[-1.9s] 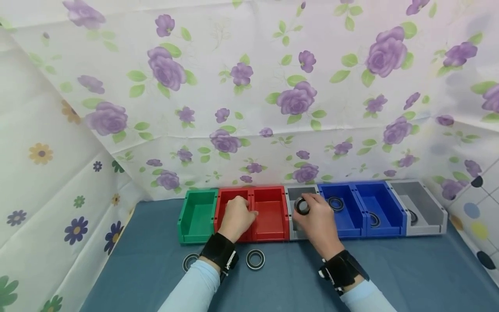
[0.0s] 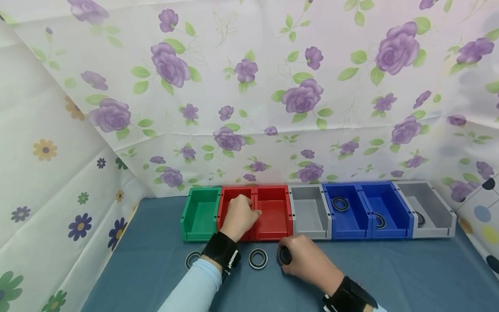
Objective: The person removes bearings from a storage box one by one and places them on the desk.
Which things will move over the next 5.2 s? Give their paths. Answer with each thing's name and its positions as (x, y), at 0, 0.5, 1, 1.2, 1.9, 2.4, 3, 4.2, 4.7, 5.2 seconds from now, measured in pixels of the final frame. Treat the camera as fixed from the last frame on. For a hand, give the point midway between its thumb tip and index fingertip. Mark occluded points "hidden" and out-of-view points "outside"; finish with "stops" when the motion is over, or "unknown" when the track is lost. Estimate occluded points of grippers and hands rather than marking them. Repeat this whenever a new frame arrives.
right hand: (277, 255) (278, 257) (278, 257) (279, 254) (306, 197) (326, 192) (329, 195) (331, 202) (332, 204) (332, 207)

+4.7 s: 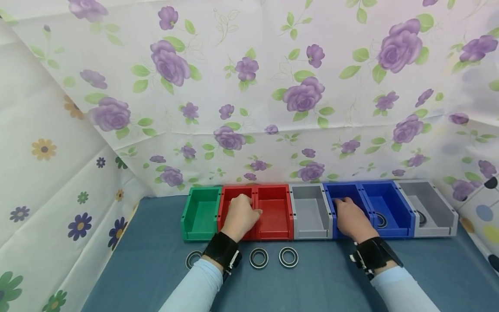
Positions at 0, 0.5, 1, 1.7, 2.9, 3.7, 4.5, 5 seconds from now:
black and silver ring bearing: (340, 203) (341, 206) (341, 213) (346, 205) (327, 226) (320, 252) (316, 256) (315, 256)
right hand: (333, 204) (333, 206) (331, 213) (335, 200) (315, 222) (307, 249) (304, 254) (304, 254)

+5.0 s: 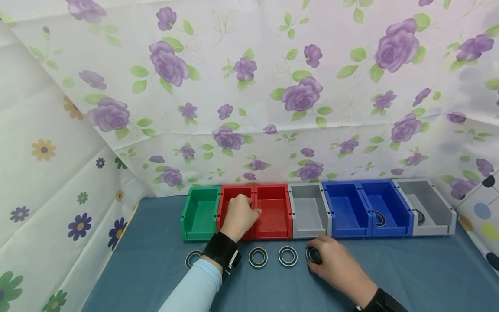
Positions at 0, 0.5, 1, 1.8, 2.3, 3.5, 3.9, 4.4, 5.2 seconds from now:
right hand: (303, 253) (309, 240) (338, 204) (370, 194) (367, 201) (368, 210) (369, 212) (370, 214) (373, 209)

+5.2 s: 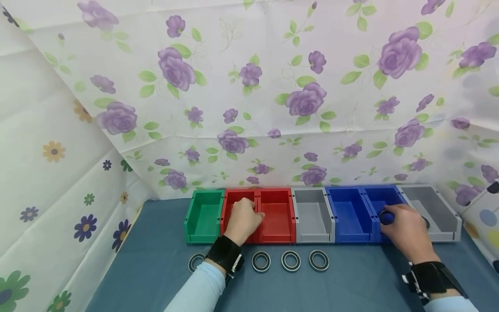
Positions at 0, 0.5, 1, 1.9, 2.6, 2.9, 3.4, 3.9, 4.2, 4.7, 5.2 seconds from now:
black and silver ring bearing: (387, 218) (393, 214) (381, 213) (355, 243) (348, 256) stops
right hand: (377, 214) (380, 211) (368, 211) (342, 239) (337, 254) (336, 254) (335, 254) (348, 228) (378, 204) (413, 201) (412, 207)

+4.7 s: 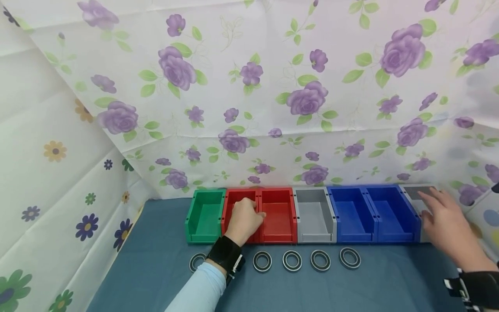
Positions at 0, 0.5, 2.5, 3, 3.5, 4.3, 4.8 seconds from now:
black and silver ring bearing: hidden hidden hidden hidden (426, 217) (440, 218) (440, 215)

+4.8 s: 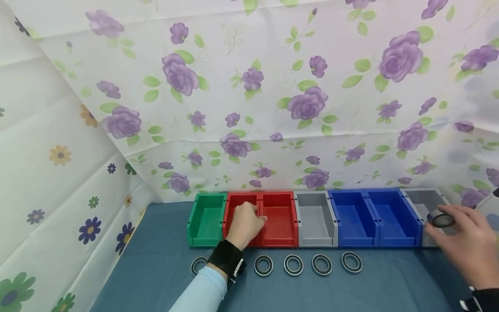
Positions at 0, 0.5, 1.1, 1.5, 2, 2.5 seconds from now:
black and silver ring bearing: (441, 218) (412, 228) (384, 247) (382, 256) (384, 265) hidden
right hand: (431, 213) (401, 227) (371, 245) (367, 255) (367, 259) unknown

